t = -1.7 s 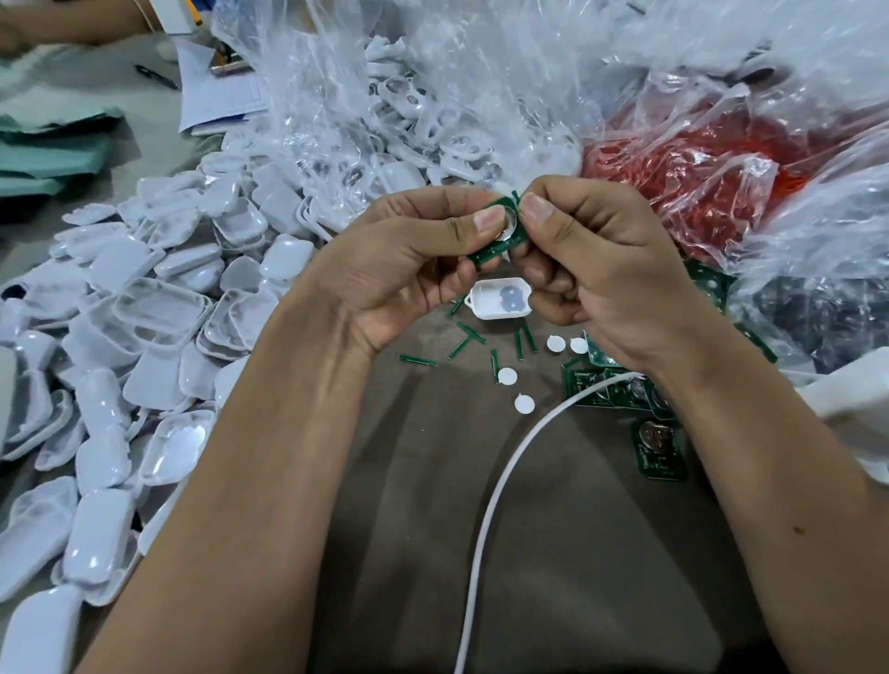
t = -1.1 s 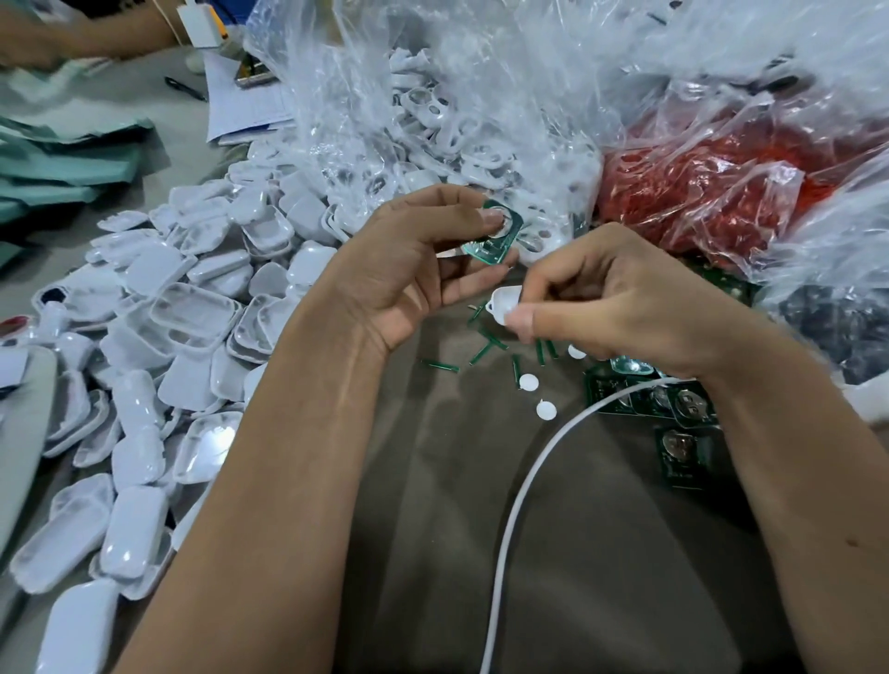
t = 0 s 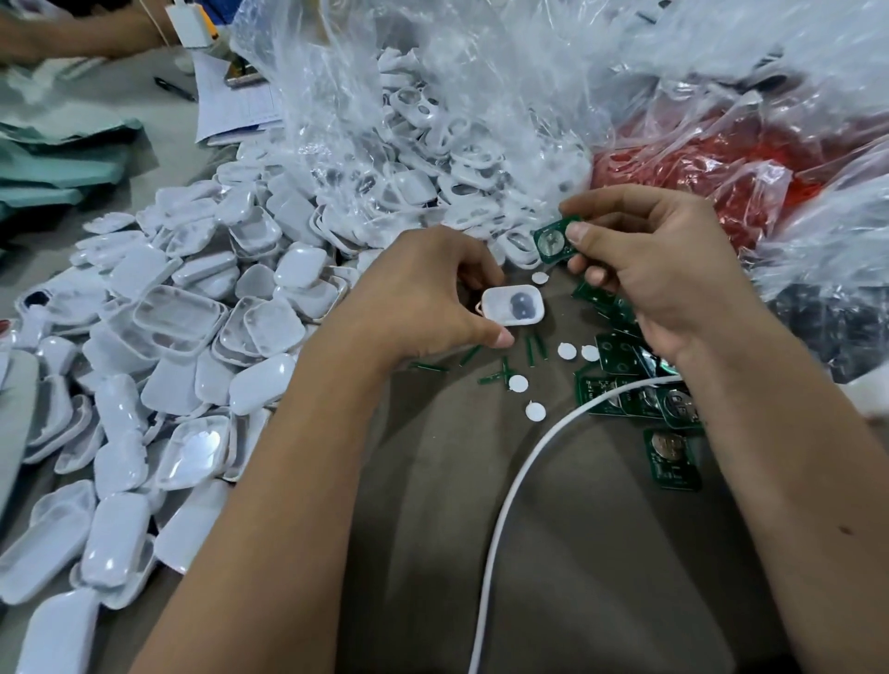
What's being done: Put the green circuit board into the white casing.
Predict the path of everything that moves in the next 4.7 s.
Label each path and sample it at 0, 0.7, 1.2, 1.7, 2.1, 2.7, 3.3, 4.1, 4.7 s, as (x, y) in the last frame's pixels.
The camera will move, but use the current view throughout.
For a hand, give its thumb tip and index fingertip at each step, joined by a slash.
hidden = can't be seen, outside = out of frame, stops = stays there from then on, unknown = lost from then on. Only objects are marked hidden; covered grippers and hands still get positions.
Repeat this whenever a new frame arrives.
green circuit board: (557, 240) (555, 235) (539, 250) (533, 255) (531, 253) (530, 258) (530, 204) (522, 218) (533, 229)
white casing with red-ringed window: (511, 304) (539, 261) (534, 259) (531, 259) (525, 257) (530, 259) (528, 203) (523, 216) (534, 230)
left hand: (518, 342)/(500, 292) (543, 280)/(523, 252) (542, 278)/(525, 249) (538, 273)/(520, 248) (531, 270)/(521, 254) (538, 280)/(524, 251) (513, 241)/(518, 195) (493, 184)/(551, 219) (510, 189)/(554, 227)
right hand: (566, 235)/(562, 217) (568, 216)/(578, 212) (552, 222)/(557, 218) (541, 224)/(552, 224) (521, 242)/(543, 228) (527, 243)/(535, 225) (529, 218)/(553, 168) (557, 193)/(558, 186) (534, 220)/(544, 198)

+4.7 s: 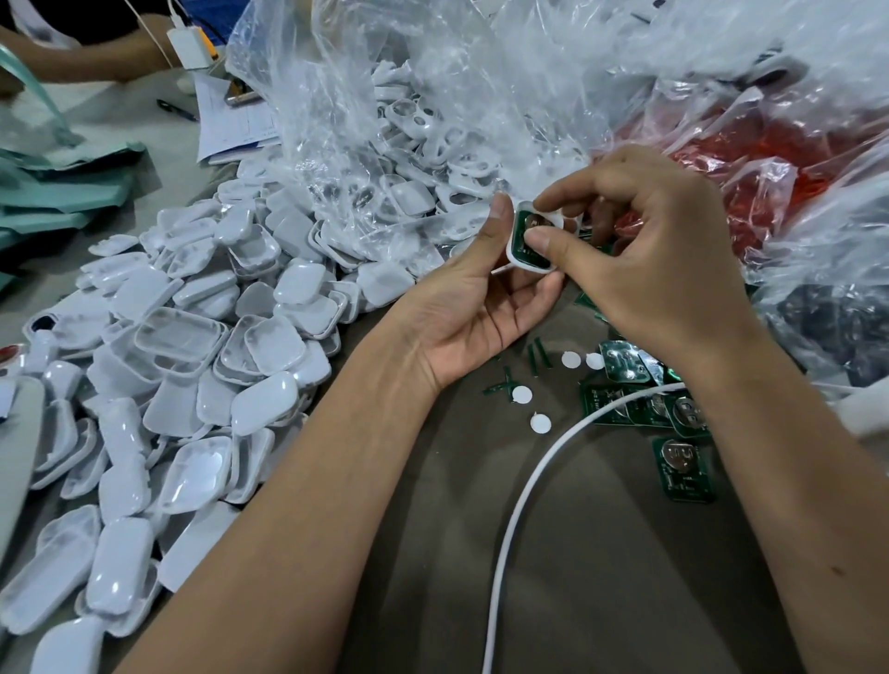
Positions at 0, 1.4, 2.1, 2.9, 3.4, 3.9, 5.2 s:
green circuit board: (532, 238) (535, 244) (553, 241) (546, 239) (542, 233) (537, 238) (532, 231)
white casing with red-ringed window: (532, 239) (533, 244) (553, 238) (546, 235) (540, 231) (537, 236) (532, 229)
left hand: (507, 198)/(554, 235) (514, 201)/(554, 238) (532, 218)/(564, 233) (521, 228)/(553, 228) (515, 218)/(540, 225) (515, 221)/(539, 232) (507, 216)/(532, 219)
right hand: (533, 229)/(542, 206) (531, 238)/(543, 217) (541, 237)/(569, 210) (546, 224)/(567, 205) (546, 221)/(555, 203) (541, 234)/(552, 214) (561, 191)/(559, 192)

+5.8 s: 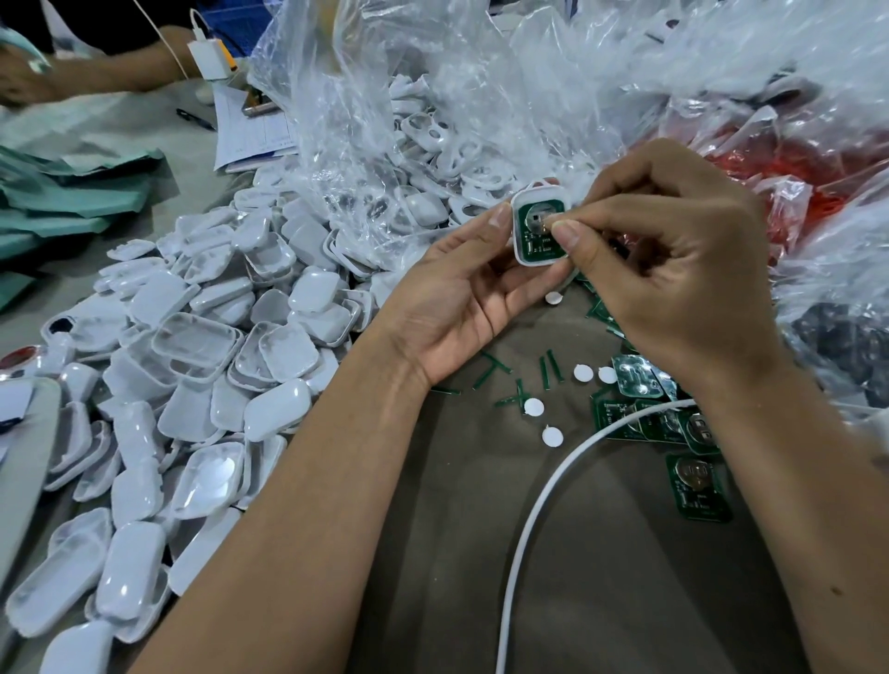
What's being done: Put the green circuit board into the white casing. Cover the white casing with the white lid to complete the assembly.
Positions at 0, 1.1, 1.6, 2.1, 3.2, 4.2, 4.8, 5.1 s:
green circuit board: (542, 229) (535, 221) (452, 181) (363, 139) (502, 202) (524, 245) hidden hidden
white casing with red-ringed window: (540, 225) (531, 226) (313, 142) (358, 145) (497, 203) (533, 247) (545, 249) (549, 247)
white lid: hidden hidden (391, 292) (436, 258) (593, 197) (555, 220) (555, 235) (556, 239)
left hand: (511, 223)/(544, 211) (508, 227)/(525, 209) (299, 152)/(307, 140) (353, 163)/(354, 142) (502, 235)/(497, 184) (558, 283)/(529, 231) (565, 288)/(533, 238) (565, 289)/(536, 237)
right hand: (567, 214)/(564, 225) (546, 232)/(537, 202) (424, 329)/(410, 301) (432, 275)/(434, 231) (590, 196)/(596, 171) (566, 213)/(569, 188) (554, 219)/(567, 205) (546, 221)/(567, 211)

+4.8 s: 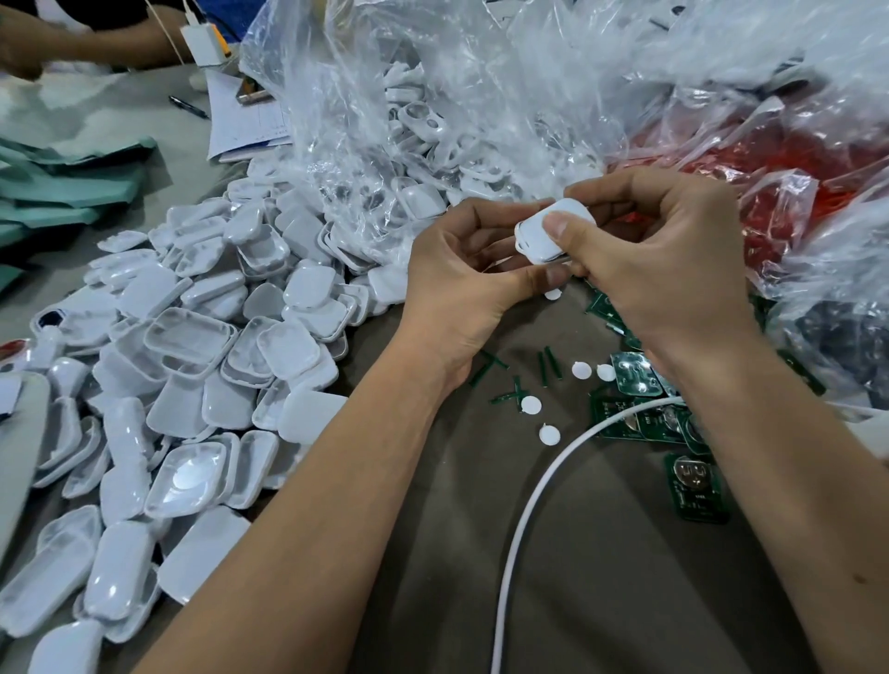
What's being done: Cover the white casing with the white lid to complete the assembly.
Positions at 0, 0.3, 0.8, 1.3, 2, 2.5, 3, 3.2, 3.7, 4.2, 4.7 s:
white casing with red-ringed window: (543, 243) (548, 241) (557, 236) (561, 232) (567, 230) (565, 234) (557, 245) (555, 244) (557, 236) (555, 237) (556, 244)
left hand: (564, 284)/(531, 232) (563, 285)/(534, 232) (568, 271)/(545, 215) (563, 268)/(547, 219) (557, 260)/(551, 219) (552, 261)/(546, 226) (531, 245)/(537, 242) (527, 245)/(535, 241) (529, 237)/(533, 234) stops
right hand: (553, 213)/(567, 198) (545, 215)/(566, 204) (552, 209)/(577, 198) (551, 208)/(578, 192) (551, 213)/(580, 194) (551, 218)/(577, 201) (541, 234)/(558, 202) (541, 236)/(560, 207) (555, 215)/(564, 206) (550, 215)/(566, 209) (550, 221)/(569, 222)

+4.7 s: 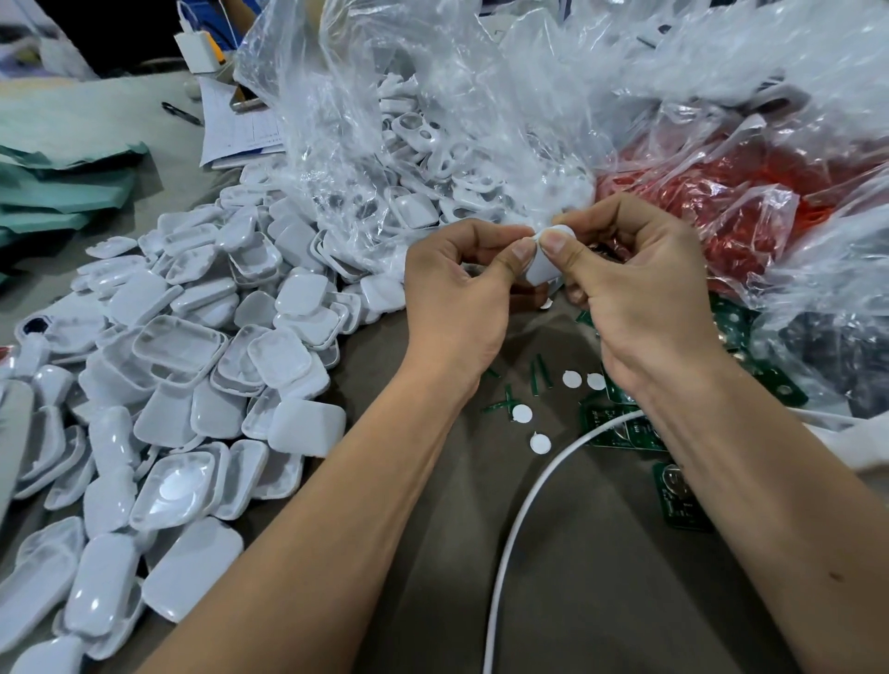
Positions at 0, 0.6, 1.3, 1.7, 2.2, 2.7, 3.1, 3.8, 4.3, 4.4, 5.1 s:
white casing with red-ringed window: (547, 254) (542, 232) (539, 237) (542, 234) (526, 223) (526, 236) (536, 239) (552, 244) (553, 251) (556, 254) (529, 264)
white lid: (547, 254) (541, 232) (539, 237) (543, 233) hidden hidden hidden hidden hidden hidden hidden
left hand: (524, 251)/(527, 249) (525, 251)/(522, 238) (520, 239)/(523, 221) (510, 213)/(520, 226) (512, 243)/(508, 203) (501, 227)/(514, 233) (514, 225)/(520, 238) (526, 232)/(535, 240) (529, 237)/(538, 253) (529, 246)/(541, 263) (528, 261)/(517, 276)
right hand: (541, 232)/(560, 233) (553, 229)/(559, 211) (545, 226)/(555, 214) (545, 223)/(558, 200) (558, 219)/(543, 221) (549, 226)/(539, 250) (552, 214)/(538, 242) (565, 214)/(559, 239) (563, 221)/(560, 248) (566, 225)/(563, 261) (537, 231)/(534, 269)

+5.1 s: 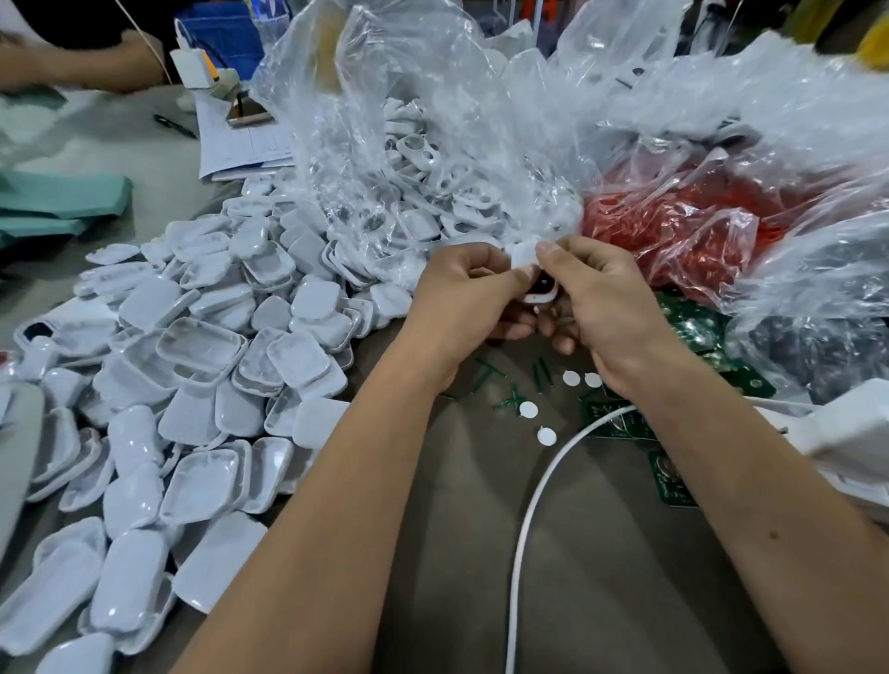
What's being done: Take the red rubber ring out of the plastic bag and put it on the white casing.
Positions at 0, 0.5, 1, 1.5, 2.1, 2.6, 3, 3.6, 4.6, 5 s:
white casing with red-ringed window: (535, 272) (630, 79) (632, 58) (616, 77) (616, 77) hidden hidden hidden hidden hidden
clear bag of white casings: (424, 153) (424, 153) (407, 176) (405, 167) (406, 158) (431, 146) stops
clear bag of red rings: (688, 225) (688, 225) (688, 225) (688, 225) (656, 232) (660, 230) (704, 205) (775, 173) (751, 195) (740, 212)
clear bag of black parts: (813, 333) (813, 333) (813, 333) (813, 333) (813, 333) (813, 333) (813, 333) (813, 333) outside outside
left hand: (530, 270)/(520, 285) (591, 92)/(606, 81) (599, 158)/(595, 104) (546, 149)/(563, 85) (551, 155)/(549, 139) (501, 191)/(503, 196) (437, 238)/(424, 216) (514, 202)/(556, 188) (760, 218)/(763, 219) (767, 180)/(780, 196)
right hand: (538, 244)/(536, 277) (637, 76)/(630, 70) (636, 71)/(642, 73) (618, 57)/(644, 63) (575, 180)/(574, 180) (604, 145)/(599, 135) (578, 147)/(582, 140) (589, 275)/(600, 282) (887, 367)/(882, 361) outside

